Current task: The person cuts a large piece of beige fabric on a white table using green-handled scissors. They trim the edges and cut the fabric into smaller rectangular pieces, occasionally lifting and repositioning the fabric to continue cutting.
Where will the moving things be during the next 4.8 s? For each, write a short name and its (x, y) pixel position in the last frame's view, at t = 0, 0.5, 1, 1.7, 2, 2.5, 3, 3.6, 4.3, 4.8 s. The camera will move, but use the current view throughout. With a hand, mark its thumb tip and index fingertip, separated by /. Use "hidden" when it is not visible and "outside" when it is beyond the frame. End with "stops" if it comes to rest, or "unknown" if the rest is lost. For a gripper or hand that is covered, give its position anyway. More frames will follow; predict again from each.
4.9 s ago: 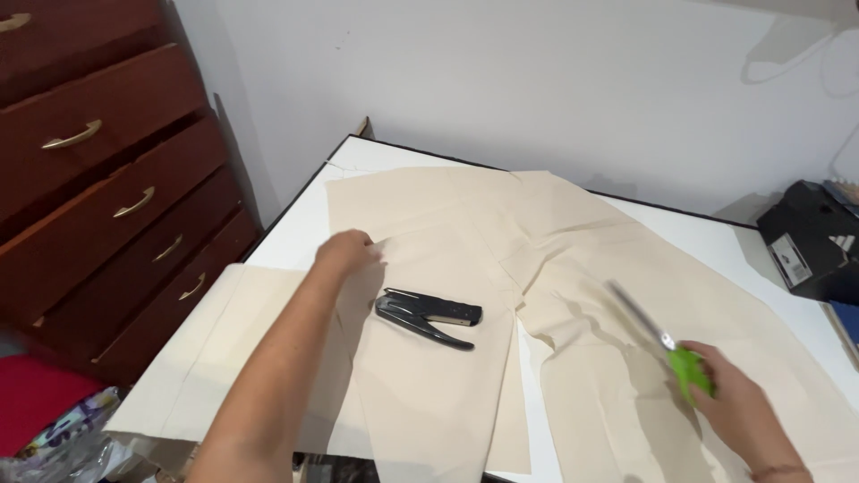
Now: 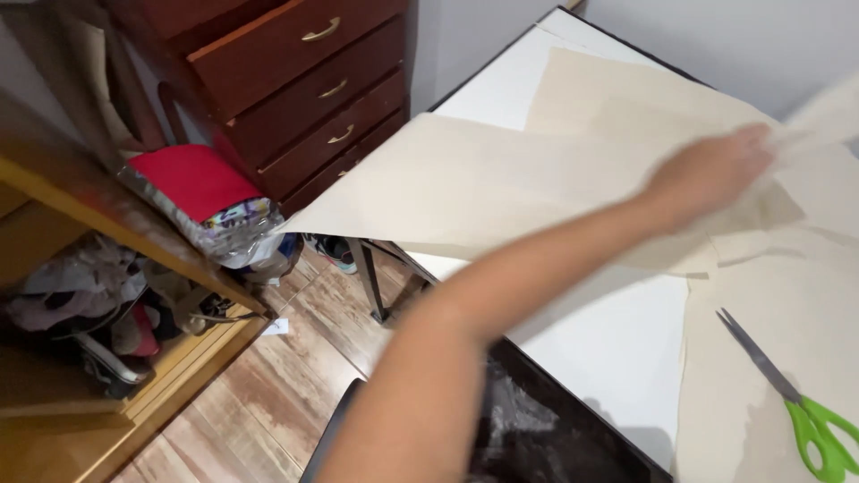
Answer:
green-handled scissors: (796, 400) (796, 400) (796, 400) (796, 400) (796, 400) (800, 410) (708, 424) (579, 443) (569, 442) (567, 451)
black stapler: hidden hidden outside (678, 243) (654, 246) (667, 253) stops
large beige fabric: (631, 195) (688, 217) (707, 224) (674, 249) (680, 267) (704, 274) (670, 287) stops
left hand: (767, 150)/(766, 130) (632, 288)/(653, 257) (466, 262)/(477, 213) (464, 333)/(486, 327) (508, 385)/(518, 350) (511, 364)/(529, 360) (522, 369)/(532, 367) (532, 370)/(537, 372) (526, 372)/(533, 374) (524, 372)/(532, 374)

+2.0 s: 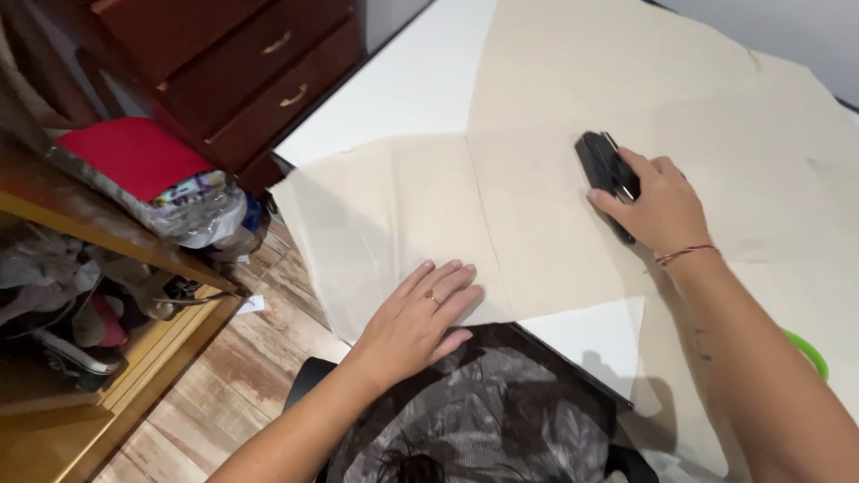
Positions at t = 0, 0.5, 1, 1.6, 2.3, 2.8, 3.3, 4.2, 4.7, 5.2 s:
green-handled scissors: (807, 354) (750, 328) (664, 348) (538, 378) (530, 379) (530, 388) (528, 363) (522, 363) (522, 315) (520, 315)
large beige fabric: (631, 195) (654, 199) (620, 219) stops
left hand: (467, 330)/(474, 294) (468, 309)/(485, 303) (476, 312)/(486, 309) (486, 312)/(490, 313) (482, 316)/(488, 316) (480, 316)/(487, 316) (483, 316)/(489, 316) (483, 321)/(485, 319) stops
right hand: (603, 196)/(625, 153) (768, 368)/(767, 316) unknown

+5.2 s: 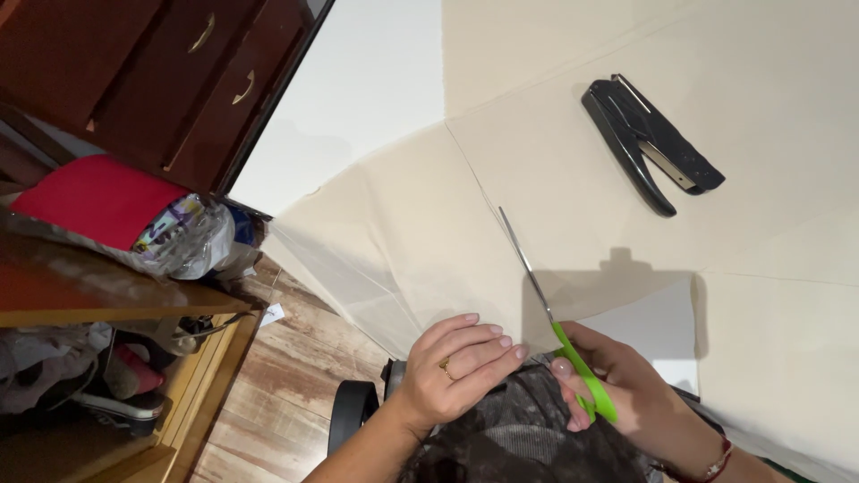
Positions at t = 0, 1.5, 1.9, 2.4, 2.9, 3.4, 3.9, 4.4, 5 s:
green-handled scissors: (556, 326) (532, 272) (530, 273) (525, 256) (514, 240) (512, 238) (497, 198) (494, 196) (535, 158)
small beige fabric piece: hidden hidden hidden hidden hidden hidden (421, 252) (418, 256) (340, 231)
left hand: (519, 351)/(520, 353) (518, 359)/(524, 360) (517, 360)/(522, 362) (518, 362)/(520, 363) (518, 359)/(519, 362) (515, 359)/(516, 362) (515, 362)/(515, 366) (512, 363)/(517, 366) (304, 360)/(322, 357)
right hand: (549, 367)/(527, 331) (528, 299)/(506, 307) (526, 306)/(510, 314) (517, 284)/(519, 301) (507, 264)/(531, 295) (503, 268)/(526, 293) (492, 222)/(477, 227) (487, 224)/(474, 224) (532, 192)/(507, 171)

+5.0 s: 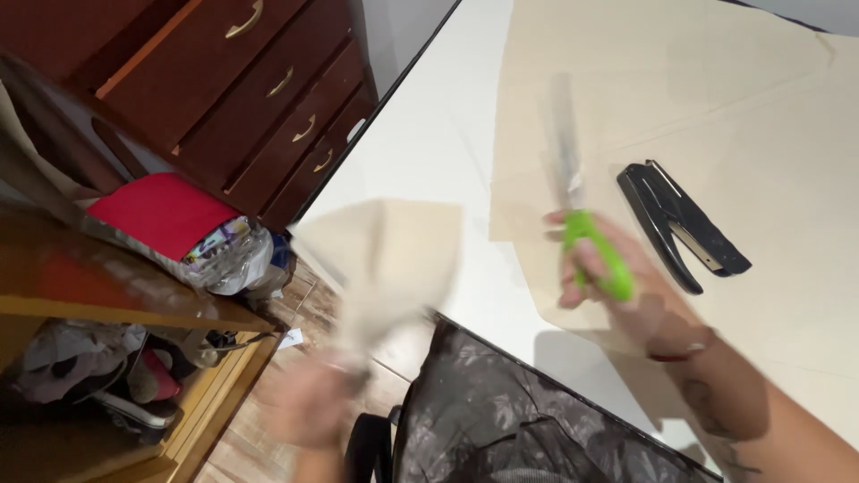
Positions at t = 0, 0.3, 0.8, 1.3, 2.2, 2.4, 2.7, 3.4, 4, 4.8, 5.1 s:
green-handled scissors: (577, 217) (739, 191) (679, 199) outside outside outside (857, 306) (668, 278) outside outside outside
black stapler: (679, 224) (672, 218) (668, 201) (813, 236) outside outside (803, 325) (649, 293) (678, 405) stops
large beige fabric: (685, 221) (685, 221) (685, 221) outside outside (820, 399) (781, 387) (702, 380) (676, 472) outside outside
small beige fabric piece: (383, 262) (188, 295) (219, 281) hidden hidden hidden hidden hidden hidden hidden hidden
left hand: (333, 379)/(349, 379) (63, 318)/(57, 309) (119, 254)/(103, 249) (541, 176)/(531, 152) (486, 284)/(499, 266) (559, 394)/(569, 362) (611, 481)/(607, 429) outside outside (499, 455)/(523, 424) (511, 469)/(551, 455)
right hand: (573, 247)/(549, 226) (690, 234)/(735, 185) (647, 240)/(694, 195) (790, 266)/outside outside outside (795, 355)/(855, 270) (630, 313)/(688, 256) outside outside outside

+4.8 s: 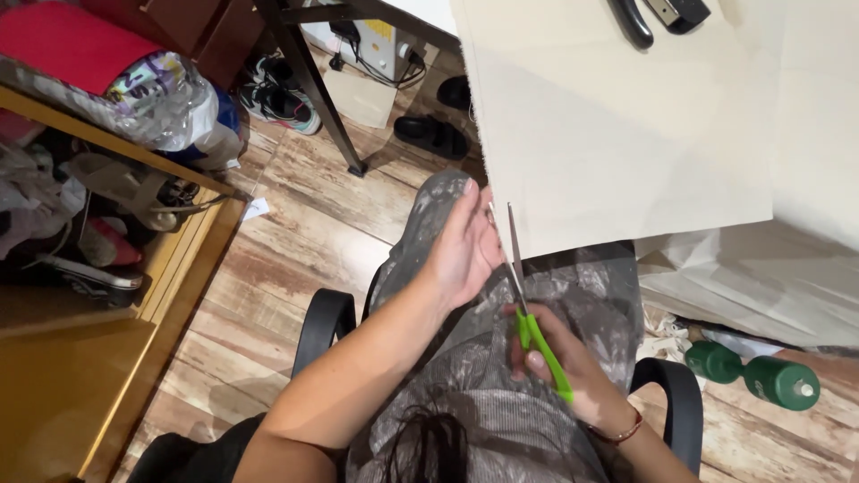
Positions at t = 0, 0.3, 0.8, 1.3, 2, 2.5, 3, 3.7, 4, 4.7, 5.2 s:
green-handled scissors: (525, 315) (520, 320) (518, 321) (518, 322) (520, 322) (522, 323) (524, 326) (557, 361) (583, 364) (545, 324) (504, 277)
left hand: (466, 184)/(490, 187) (478, 191)/(518, 184) (489, 198)/(513, 177) (491, 201)/(515, 181) (494, 205)/(511, 185) (497, 206)/(520, 186) (498, 207)/(520, 187) (514, 227)/(510, 233) (503, 238)/(509, 245) (486, 232)/(494, 238) (488, 235)/(492, 244)
right hand: (528, 352)/(502, 315) (528, 358)/(494, 315) (512, 358)/(496, 318) (507, 358)/(496, 322) (510, 360)/(502, 322) (504, 363)/(501, 322) (507, 356)/(501, 326) (575, 410)/(535, 368) (605, 398)/(550, 371) (547, 357)/(517, 329) (495, 315)/(480, 284)

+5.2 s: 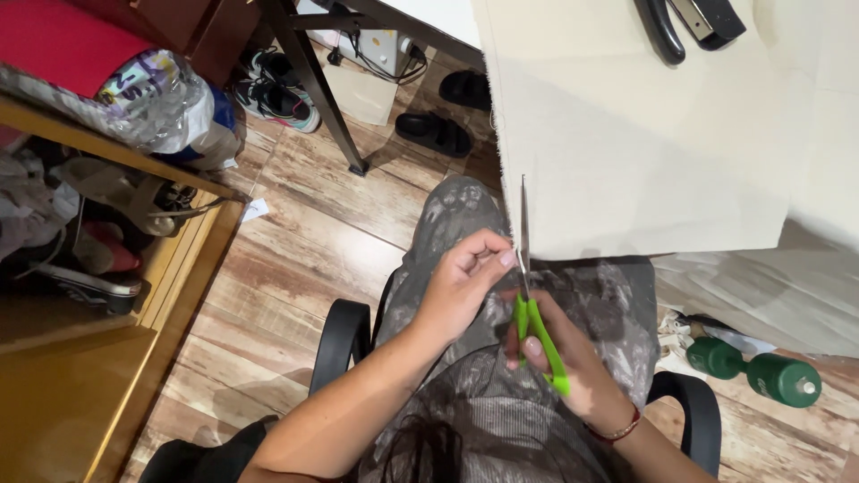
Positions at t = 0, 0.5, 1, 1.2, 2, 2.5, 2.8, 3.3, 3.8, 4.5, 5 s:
green-handled scissors: (528, 299) (524, 293) (524, 295) (523, 296) (525, 273) (524, 265) (523, 264) (524, 228) (521, 229) (523, 193) (522, 192)
large beige fabric: (660, 134) (660, 131) (661, 132) (660, 131) (661, 121) (664, 117) (664, 113) (669, 103) (672, 103) (679, 92) (680, 89)
left hand: (510, 256)/(514, 265) (515, 257)/(518, 269) (515, 260)/(516, 272) (515, 260)/(515, 274) (515, 263)/(517, 275) (512, 262)/(514, 275) (510, 263)/(512, 276) (509, 268)/(505, 276) (507, 271)/(503, 278) (511, 270)/(511, 284) (509, 272)/(508, 286)
right hand: (521, 342)/(500, 304) (523, 337)/(498, 294) (514, 335)/(498, 300) (513, 338)/(500, 303) (511, 312)/(501, 285) (512, 301)/(502, 270) (510, 302)/(500, 273) (518, 255)/(499, 233) (516, 261)/(502, 234) (513, 223)/(495, 197) (509, 224)/(495, 196)

